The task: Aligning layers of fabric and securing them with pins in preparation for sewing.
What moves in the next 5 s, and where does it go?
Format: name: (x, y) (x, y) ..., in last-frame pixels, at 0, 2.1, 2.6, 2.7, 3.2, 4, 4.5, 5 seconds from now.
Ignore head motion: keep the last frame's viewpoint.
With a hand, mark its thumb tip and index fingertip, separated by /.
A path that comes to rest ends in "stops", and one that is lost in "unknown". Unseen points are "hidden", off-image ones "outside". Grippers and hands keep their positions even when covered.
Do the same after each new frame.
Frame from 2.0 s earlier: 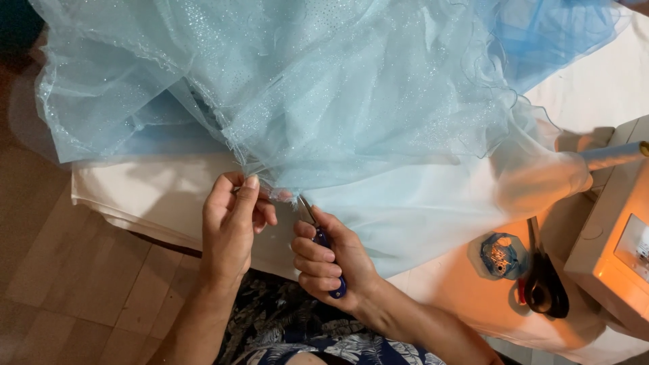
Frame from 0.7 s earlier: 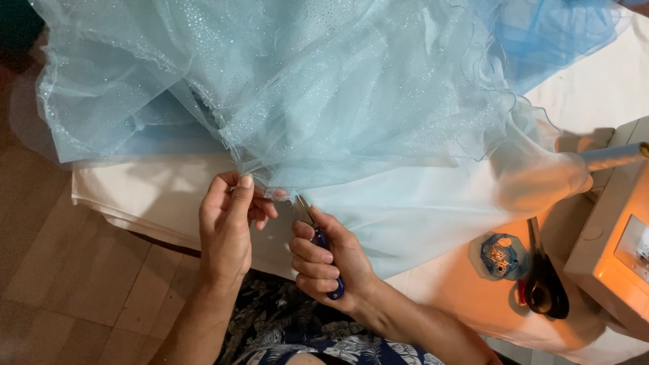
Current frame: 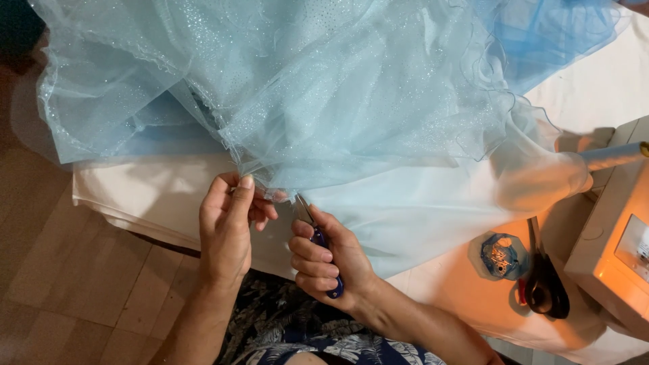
pale blue glittery layered skirt: (326, 106) (349, 116) (359, 116) (359, 114) (386, 129) (377, 124) (330, 116) (323, 117)
blue thread snips: (319, 241) hidden hidden hidden (468, 307) (456, 275) stops
dark-headed sewing pin: hidden hidden hidden hidden hidden hidden (447, 211) (328, 209)
left hand: (250, 178)/(254, 187) (325, 202)/(322, 210) (326, 200)/(317, 213) (324, 201)/(315, 214) (314, 203)/(312, 211) (314, 206)/(317, 212) (315, 207)/(318, 206) (318, 209)/(324, 212)

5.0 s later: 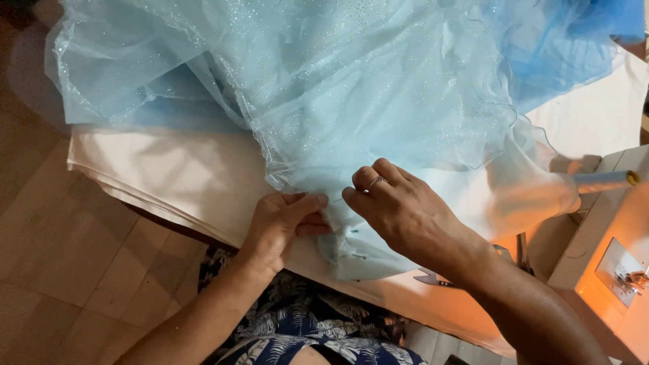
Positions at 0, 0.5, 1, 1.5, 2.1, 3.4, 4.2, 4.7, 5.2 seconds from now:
left hand: (325, 198)/(329, 203) (324, 198)/(326, 199) (322, 195)/(322, 199) (321, 194)/(318, 196) (322, 198)/(315, 200) (318, 205)/(306, 179) (317, 206)/(308, 177) (300, 209)/(301, 177) (311, 202)/(293, 176)
right hand: (366, 195)/(357, 201) (357, 193)/(354, 203) (350, 193)/(354, 207) (330, 198)/(336, 206) (337, 187)/(343, 200) (341, 188)/(340, 195) (344, 196)/(337, 190) (408, 241)/(409, 236) (441, 283)/(448, 271)

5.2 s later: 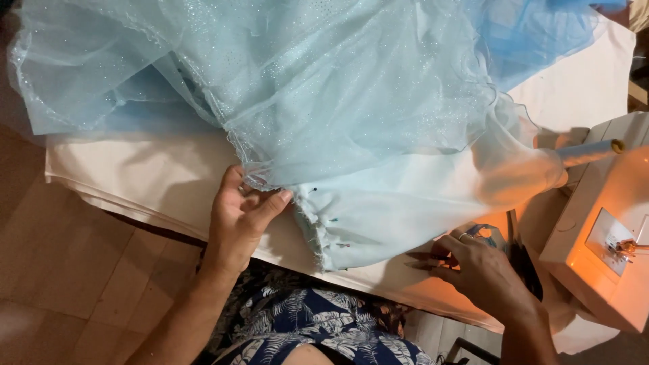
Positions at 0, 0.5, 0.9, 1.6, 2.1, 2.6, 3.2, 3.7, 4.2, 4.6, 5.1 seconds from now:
pale blue glittery layered skirt: (314, 99) (320, 95) (310, 80) (306, 70) (304, 65) (302, 75) (301, 83) (293, 84) stops
blue thread snips: (438, 262) (442, 279) (398, 213) (424, 131) outside (449, 32) (304, 214) stops
left hand: (288, 197)/(269, 172) (281, 169)/(280, 164) (277, 152)/(317, 94) unknown
right hand: (431, 268)/(438, 256) (443, 278)/(438, 270) (383, 223)/(389, 216) (394, 140)/(422, 88) (253, 14)/outside outside (302, 169)/(290, 213) (300, 178)/(292, 205) (296, 177)/(290, 201) stops

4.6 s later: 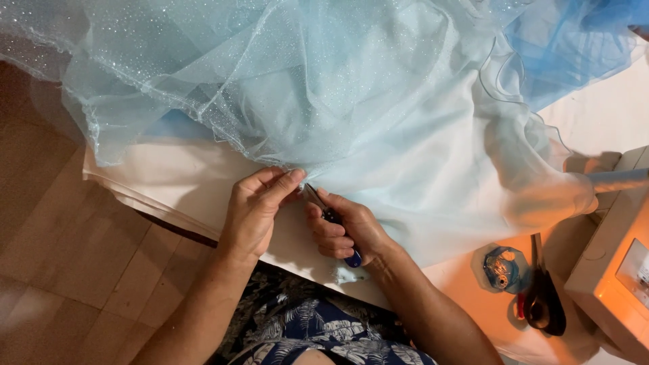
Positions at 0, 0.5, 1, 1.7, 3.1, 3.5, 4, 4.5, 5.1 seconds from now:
left hand: (304, 167)/(300, 173) (303, 167)/(299, 173) (295, 170)/(290, 177) (295, 175)/(294, 181) (286, 164)/(288, 170) (287, 164)/(287, 172) (282, 162)/(283, 171) (277, 160)/(279, 167) (274, 159)/(275, 166)
right hand: (322, 187)/(316, 210) (322, 186)/(317, 209) (322, 189)/(318, 211) (320, 185)/(315, 211) (315, 184)/(310, 208) (315, 184)/(310, 207) (313, 183)/(307, 207) stops

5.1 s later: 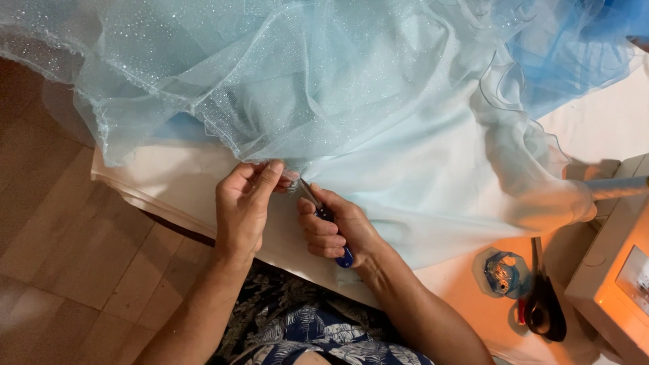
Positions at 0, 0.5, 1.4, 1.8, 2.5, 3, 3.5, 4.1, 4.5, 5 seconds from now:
pale blue glittery layered skirt: (330, 99) (330, 98) (329, 98) (330, 99) (376, 123) (383, 123) (383, 123) (390, 124) stops
blue thread snips: (326, 220) (326, 219) (324, 217) (389, 311) (444, 291) (456, 290) stops
left hand: (280, 160)/(281, 167) (274, 158)/(275, 165) (266, 154)/(268, 163) (267, 166)/(267, 168) (306, 197)/(298, 198) (315, 193)/(302, 199) (312, 191)/(301, 199) (318, 196)/(308, 201) (317, 196)/(310, 199) (317, 195)/(306, 203)
right hand: (315, 182)/(310, 205) (315, 181)/(310, 205) (315, 181)/(307, 204) (406, 315)/(387, 327) (461, 299)/(471, 284) (543, 281)/(538, 275) (535, 278)/(517, 267) (532, 282)/(541, 290) (543, 277)/(546, 270) (529, 277)/(538, 288)

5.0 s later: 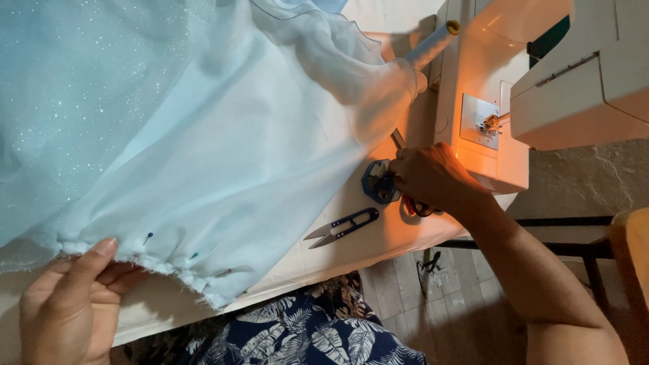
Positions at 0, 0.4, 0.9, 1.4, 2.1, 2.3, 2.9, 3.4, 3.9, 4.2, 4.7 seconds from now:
pale blue glittery layered skirt: (149, 109) (148, 110) (48, 134) (23, 129) (24, 129) (20, 129) (2, 133) outside (0, 132) outside (4, 133)
sewing pin: hidden hidden hidden (74, 256) (79, 249) (84, 248) (84, 247) (78, 249) (72, 250) (71, 244) (77, 240)
left hand: (114, 243)/(99, 265) (115, 242)/(104, 261) (107, 251)/(119, 241) (102, 245)/(114, 249) (106, 238)/(112, 249) (102, 238)/(110, 251) (102, 242)/(110, 253) (100, 243)/(106, 256) (105, 242)/(104, 246) (103, 245)/(105, 256) (92, 252)/(101, 257)
right hand: (399, 173)/(410, 179) (407, 174)/(412, 173) (416, 117)/(410, 106) (96, 240)/(94, 235) (82, 234)/(117, 232) (92, 234)/(121, 233) (89, 236)/(117, 231) (79, 245)/(109, 240) (64, 226)/(102, 235) (68, 226)/(87, 233) (85, 228)/(86, 232)

